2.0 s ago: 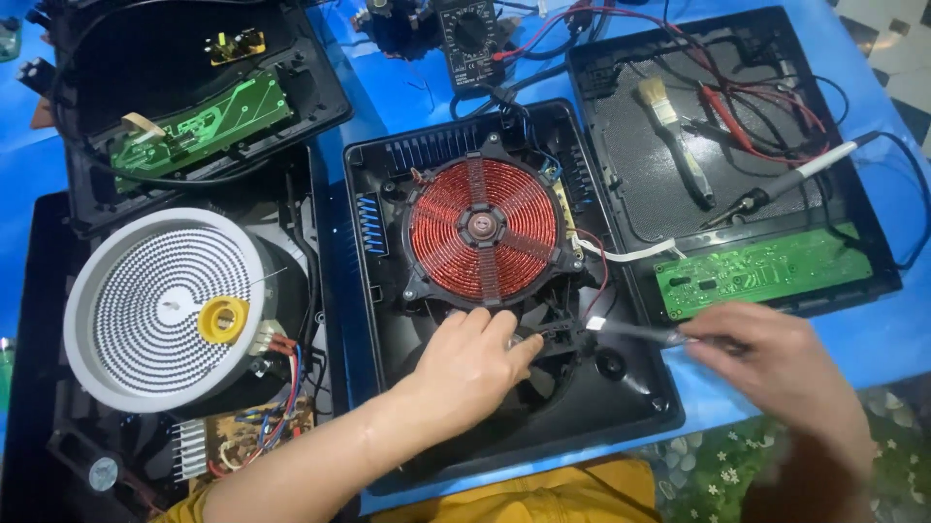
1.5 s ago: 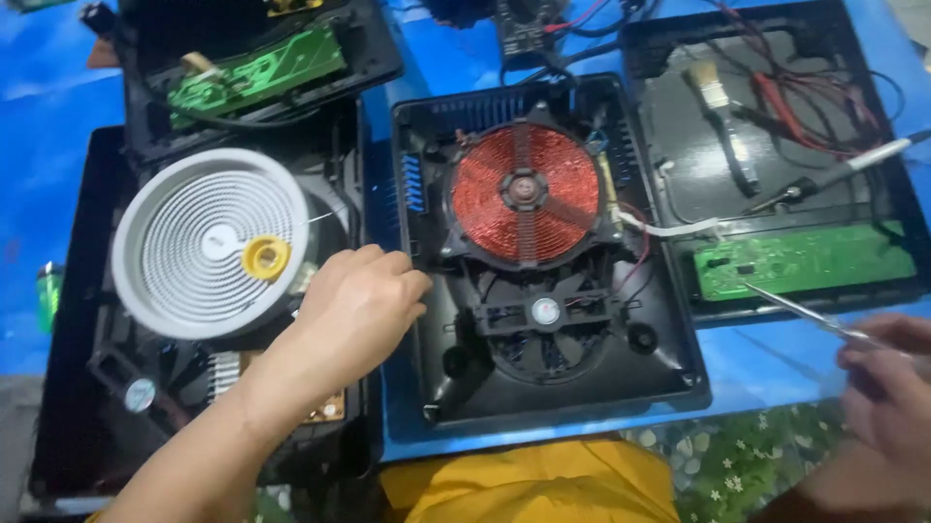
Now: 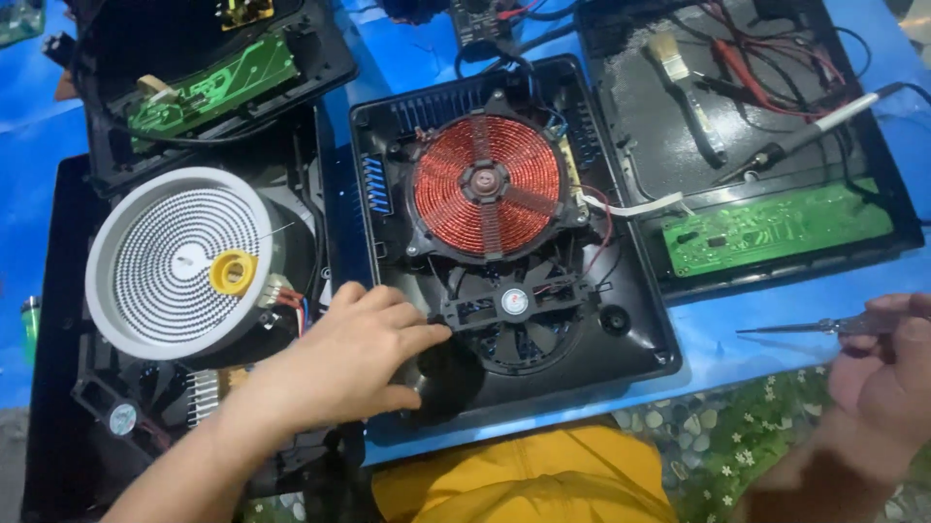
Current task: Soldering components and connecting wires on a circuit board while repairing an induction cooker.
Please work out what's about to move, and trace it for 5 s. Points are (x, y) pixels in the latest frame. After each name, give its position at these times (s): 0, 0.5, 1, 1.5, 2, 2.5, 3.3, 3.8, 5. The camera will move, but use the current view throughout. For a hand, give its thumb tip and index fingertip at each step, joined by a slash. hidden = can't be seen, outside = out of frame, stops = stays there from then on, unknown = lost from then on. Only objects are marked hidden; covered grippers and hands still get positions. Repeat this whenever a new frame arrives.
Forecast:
clear-handled tester screwdriver: (836, 327) (875, 335) (881, 341) (876, 339) (883, 343) (886, 340) (880, 344) (881, 339) hidden
left hand: (414, 402)/(443, 333) (538, 239)/(547, 209) (588, 224)/(581, 207) (581, 220)/(576, 218) (477, 190)/(466, 179) (465, 213)/(461, 200) (417, 153)/(419, 149) (415, 160)/(423, 161) (439, 160)/(439, 157)
right hand: (909, 323)/(916, 309) outside (895, 331)/(922, 330) (897, 334)/(915, 331) (902, 337)/(929, 335) (898, 331)/(919, 329) (907, 342)/(910, 345) (914, 337)/(899, 341) unknown

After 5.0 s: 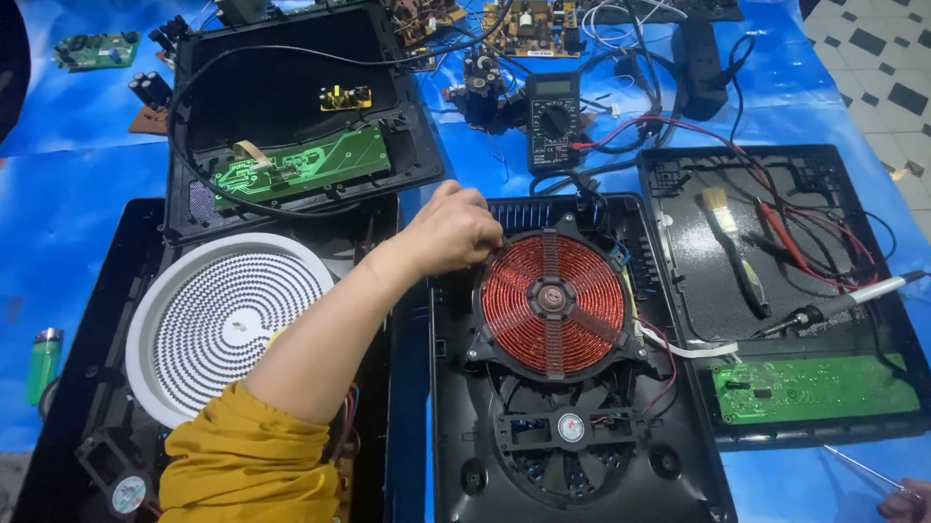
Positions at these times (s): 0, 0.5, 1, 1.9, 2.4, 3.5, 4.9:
clear-handled tester screwdriver: hidden hidden hidden (574, 258) (551, 283) stops
left hand: (493, 250)/(494, 247) (500, 244)/(492, 250) (488, 250)/(504, 246) (482, 252)/(504, 251) (486, 250)/(504, 247) (497, 241)/(505, 238) (508, 238)/(513, 235)

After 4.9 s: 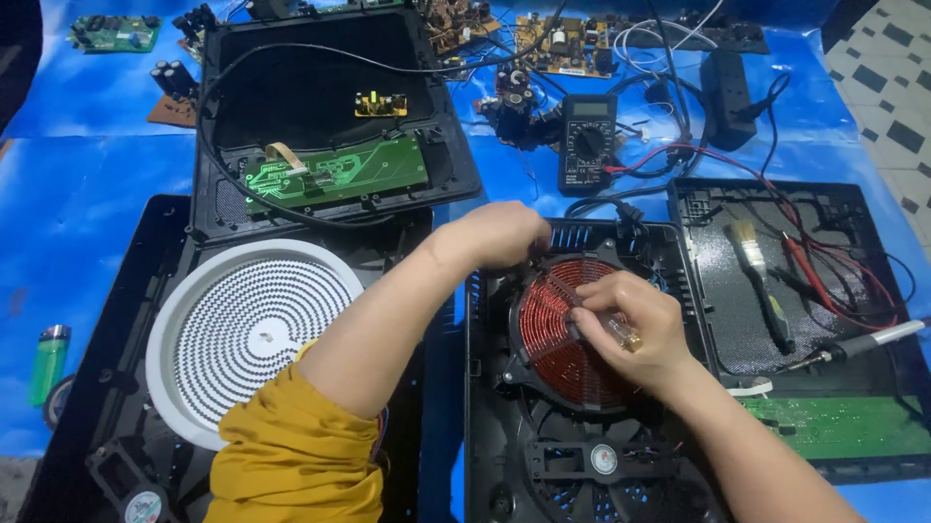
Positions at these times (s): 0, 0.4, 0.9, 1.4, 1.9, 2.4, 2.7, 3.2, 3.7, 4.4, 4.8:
clear-handled tester screwdriver: (592, 309) (593, 309) (594, 310) (593, 309) (595, 311) (593, 309) (628, 297) (614, 222) (632, 230) (750, 323) (788, 370)
right hand: (572, 310)/(584, 308) (574, 309)/(585, 307) (574, 307)/(586, 307) (574, 308)/(585, 306) (573, 309)/(583, 307) (576, 309)/(587, 307) (600, 288)/(600, 293) (580, 226)/(592, 231) (600, 234)/(611, 230) (744, 321)/(749, 316) (799, 370)/(801, 368)

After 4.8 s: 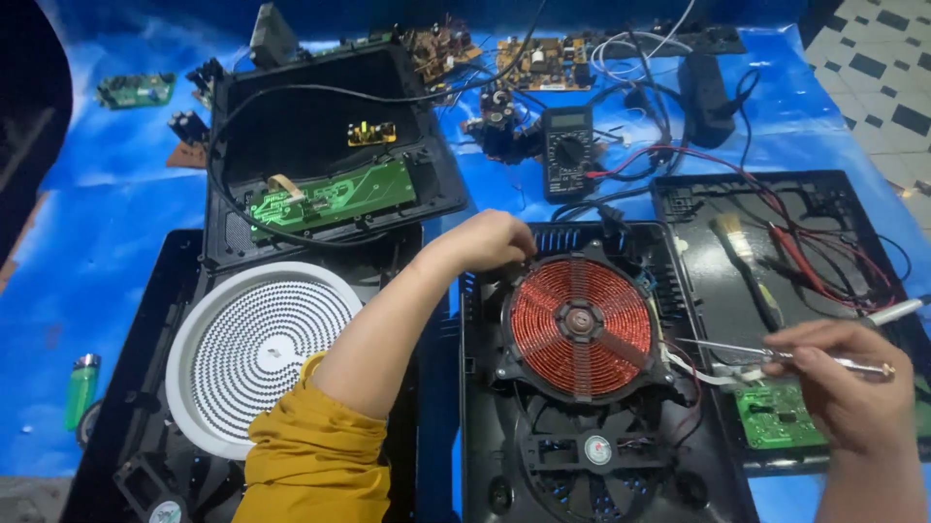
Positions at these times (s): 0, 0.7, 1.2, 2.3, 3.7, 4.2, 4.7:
clear-handled tester screwdriver: (788, 356) (826, 443) (820, 456) (804, 460) (813, 517) outside (860, 472)
left hand: (515, 258)/(530, 253) (542, 264)/(535, 257) (539, 285)/(542, 218) (545, 270)/(546, 231) (515, 266)/(525, 244) (533, 266)/(541, 233) (761, 405)/(764, 378)
right hand: (799, 355)/(801, 352) (849, 439)/(851, 442) (836, 453)/(841, 458) (815, 456)/(819, 458) outside outside (833, 463)/(855, 455)

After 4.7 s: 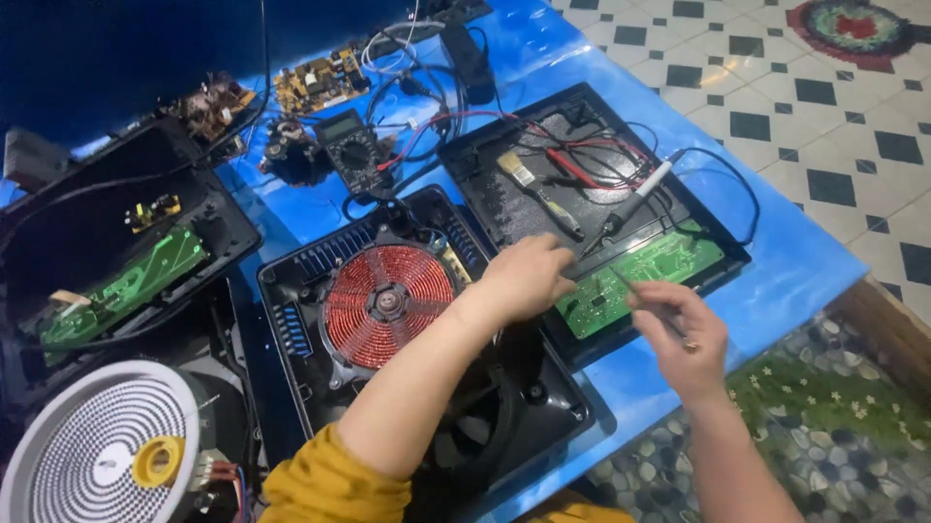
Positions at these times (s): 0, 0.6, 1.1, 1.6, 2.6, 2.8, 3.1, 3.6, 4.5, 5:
clear-handled tester screwdriver: (655, 308) (685, 267) (642, 291) (629, 299) (657, 286) (681, 280) (668, 279) (685, 278) (710, 277) (703, 258)
left hand: (568, 290)/(567, 268) (549, 304)/(559, 283) (551, 310)/(558, 281) (550, 311)/(558, 283) (549, 313)/(564, 284) (551, 318)/(564, 283) (554, 321)/(565, 283) (553, 322)/(564, 283) (560, 322)/(569, 282) (575, 316)/(587, 274)
right hand: (637, 310)/(647, 297) (640, 262)/(662, 261) (600, 283)/(625, 287) (596, 287)/(615, 297) (630, 274)/(643, 279) (647, 270)/(662, 274) (637, 270)/(652, 273) (655, 267)/(667, 270) (673, 268)/(682, 270) (699, 255)/(695, 263)

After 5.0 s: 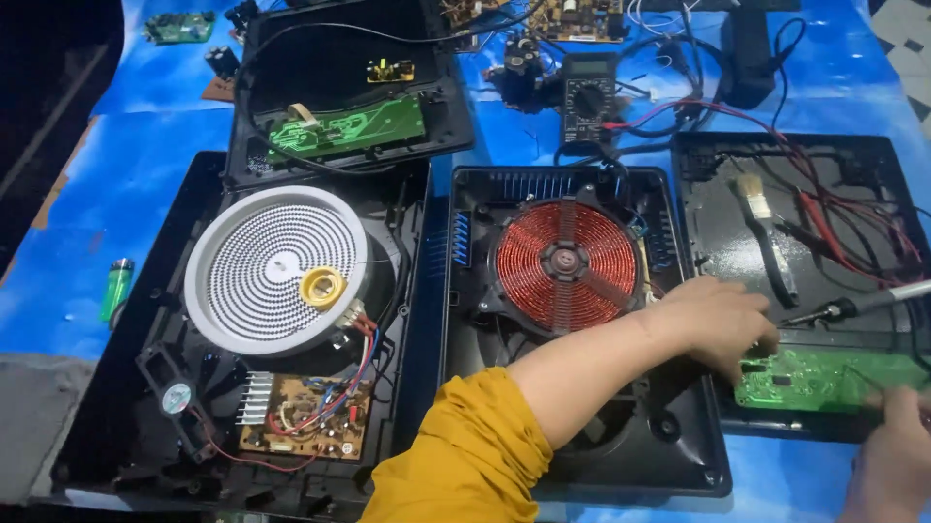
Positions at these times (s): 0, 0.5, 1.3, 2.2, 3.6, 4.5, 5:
clear-handled tester screwdriver: (902, 402) (914, 410) outside outside outside outside outside
left hand: (732, 385)/(768, 351) (733, 387)/(766, 354) (699, 364)/(728, 331) (705, 368)/(733, 338) stops
right hand: (899, 396)/(888, 402) (901, 400)/(901, 404) (900, 391)/(927, 395) (910, 395)/(922, 399) outside outside outside

